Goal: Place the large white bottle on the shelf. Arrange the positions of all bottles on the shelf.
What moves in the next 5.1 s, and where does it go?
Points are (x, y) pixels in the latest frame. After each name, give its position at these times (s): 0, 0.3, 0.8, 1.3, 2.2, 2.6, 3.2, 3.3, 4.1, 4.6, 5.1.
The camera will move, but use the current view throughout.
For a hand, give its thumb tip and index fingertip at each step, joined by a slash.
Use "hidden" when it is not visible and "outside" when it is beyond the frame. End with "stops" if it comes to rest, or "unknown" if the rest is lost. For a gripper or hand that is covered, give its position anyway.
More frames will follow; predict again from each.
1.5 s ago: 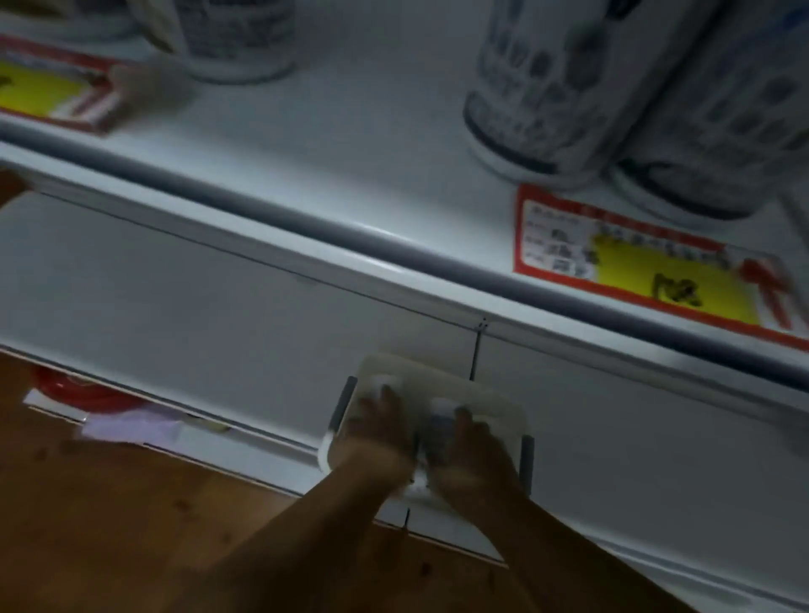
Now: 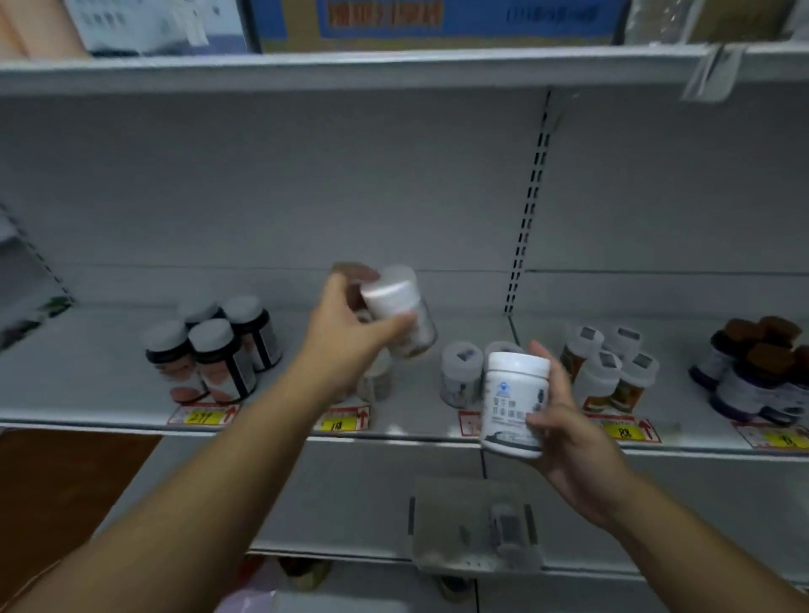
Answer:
white bottle with tan label: (399, 311) (388, 301) (383, 348) (378, 339) stops
large white bottle with blue logo: (514, 404) (553, 359) (522, 290) (453, 323) (457, 336) stops
large white bottle with blue logo: (507, 530) (507, 530) (507, 530) (507, 530) (505, 505) (483, 512) (533, 398) (540, 315) (502, 325) (491, 327) (491, 327)
left hand: (413, 320)/(382, 282) (394, 300)/(384, 264) (388, 346)/(381, 325) (424, 299)/(414, 258) (465, 507)/(454, 465) (455, 494)/(444, 453) (452, 447)/(479, 396) (467, 368)/(483, 306) (423, 312)/(418, 257) (134, 290)/(139, 272) (175, 313)/(209, 322)
right hand: (523, 426)/(517, 349) (564, 343)/(557, 321) (512, 292)/(513, 251) (449, 341)/(440, 312) (501, 531)/(500, 530) (479, 519)/(487, 484) (520, 425)/(541, 373) (531, 349)/(556, 290) (489, 324)/(495, 307) (234, 294)/(257, 273) (238, 304)/(234, 316)

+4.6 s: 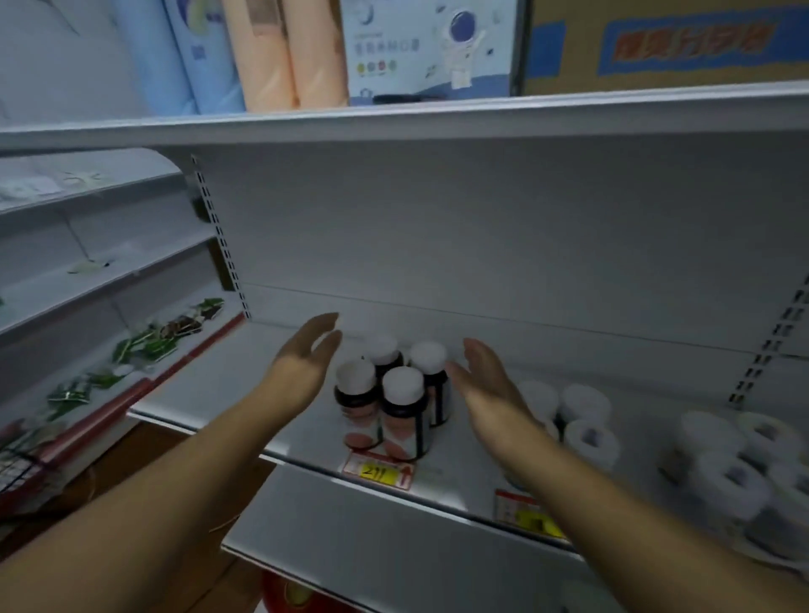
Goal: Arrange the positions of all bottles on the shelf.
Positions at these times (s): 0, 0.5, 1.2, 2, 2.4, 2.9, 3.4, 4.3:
white bottle with tan label: (583, 409) (583, 409) (583, 409) (567, 410) (561, 409) (555, 415) stops
left hand: (340, 334)/(341, 315) (361, 358)/(386, 370) (313, 330)/(329, 311) (535, 409)/(529, 390) (514, 402)/(519, 392) (542, 393)/(559, 353) (700, 451)/(673, 422) outside
right hand: (446, 356)/(459, 331) (427, 358)/(410, 367) (465, 367)/(461, 339) (588, 407)/(558, 402) (588, 412)/(562, 402) outside/(759, 388) (793, 448)/(782, 421) outside

